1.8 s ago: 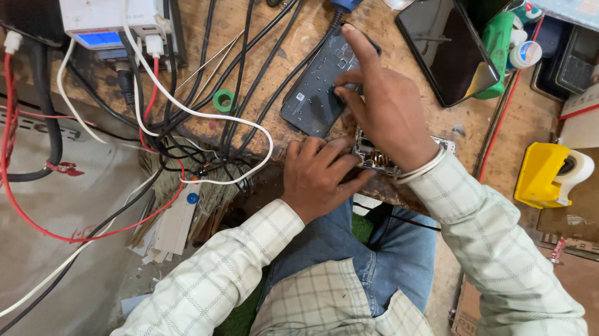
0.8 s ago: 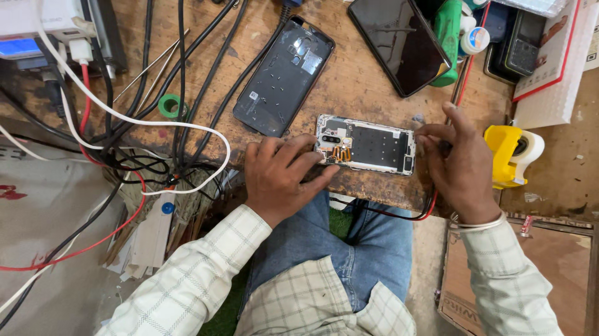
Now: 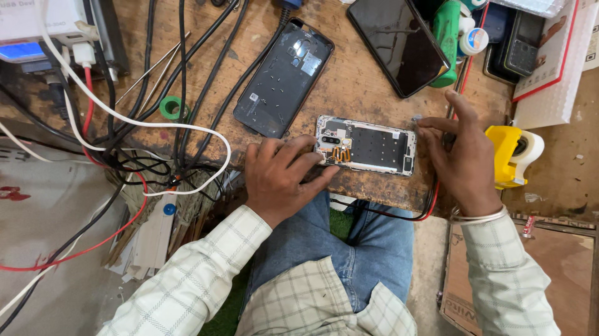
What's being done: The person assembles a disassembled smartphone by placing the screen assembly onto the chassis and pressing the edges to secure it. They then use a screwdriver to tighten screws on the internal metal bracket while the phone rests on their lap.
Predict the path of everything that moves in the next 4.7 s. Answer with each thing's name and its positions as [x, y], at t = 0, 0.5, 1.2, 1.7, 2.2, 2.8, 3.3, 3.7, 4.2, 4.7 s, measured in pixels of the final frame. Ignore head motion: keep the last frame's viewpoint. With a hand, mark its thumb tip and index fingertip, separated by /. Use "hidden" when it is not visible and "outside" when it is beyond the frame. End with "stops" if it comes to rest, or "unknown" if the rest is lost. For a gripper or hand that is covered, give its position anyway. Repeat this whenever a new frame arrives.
green precision screwdriver: hidden [496, 86] hidden hidden hidden hidden [491, 111] [490, 98] [506, 115] [508, 95]
right hand: [425, 131]/[455, 96] [393, 81]/[445, 31] [433, 76]/[432, 54] [450, 71]/[457, 37] [433, 104]/[443, 66] [436, 102]/[457, 68] [411, 126]/[414, 99] [407, 123]/[398, 101] [419, 114]/[410, 79] [416, 86]/[418, 45]

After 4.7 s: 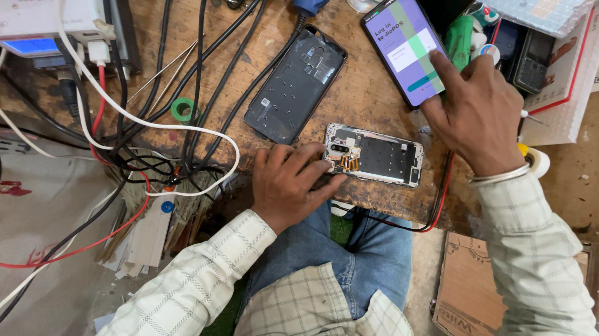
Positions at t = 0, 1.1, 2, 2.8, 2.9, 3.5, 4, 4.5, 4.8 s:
green precision screwdriver: [525, 114] hidden hidden hidden hidden hidden [510, 162] [495, 161] [490, 159]
right hand: [431, 99]/[436, 58] [450, 130]/[454, 118] [436, 137]/[445, 135] [434, 162]/[435, 153] [436, 159]/[436, 152] [431, 167]/[432, 156] [439, 174]/[431, 152] [520, 157]/[523, 168] [515, 152]/[515, 164]

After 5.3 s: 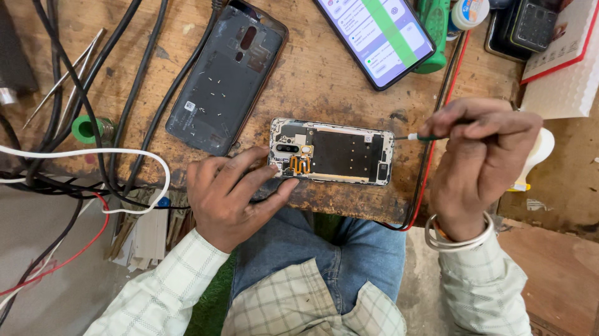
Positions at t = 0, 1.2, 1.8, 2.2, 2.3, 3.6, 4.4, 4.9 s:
green precision screwdriver: [440, 135] [436, 133] [433, 137] [430, 139] [421, 138] [382, 237] [367, 214] [338, 201]
left hand: [291, 182]/[271, 171] [289, 179]/[267, 171] [287, 180]/[265, 169] [207, 142]/[192, 132] [197, 129]/[186, 116] [302, 201]/[319, 207] [346, 186]/[362, 200] [312, 209]/[329, 192]
right hand: [449, 121]/[465, 122] [415, 140]/[437, 115] [420, 137]/[436, 114] [416, 145]/[431, 113] [411, 148]/[425, 110] [374, 219]/[376, 204] [374, 212]/[363, 186] [341, 203]/[332, 184]

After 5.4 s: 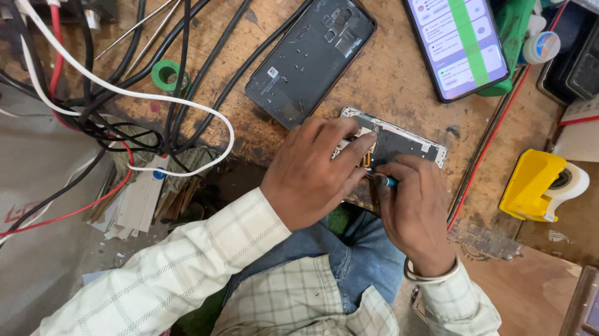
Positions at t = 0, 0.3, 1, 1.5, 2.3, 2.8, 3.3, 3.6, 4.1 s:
green precision screwdriver: [386, 180] [387, 187] [456, 184] [433, 169] [413, 169] [406, 169] [408, 169] [443, 83] hidden
left hand: [357, 176]/[366, 140] [357, 170]/[361, 140] [358, 177]/[357, 147] [356, 181]/[353, 148] [355, 177]/[349, 150] [353, 177]/[348, 150] [355, 178]/[350, 149] [357, 176]/[354, 146] [356, 171]/[349, 140]
right hand: [386, 183]/[389, 169] [379, 185]/[374, 168] [429, 179]/[488, 157] [413, 164]/[473, 166] [406, 177]/[421, 148] [398, 177]/[406, 136] [399, 181]/[411, 135] [394, 87]/[445, 12] [300, 64]/outside

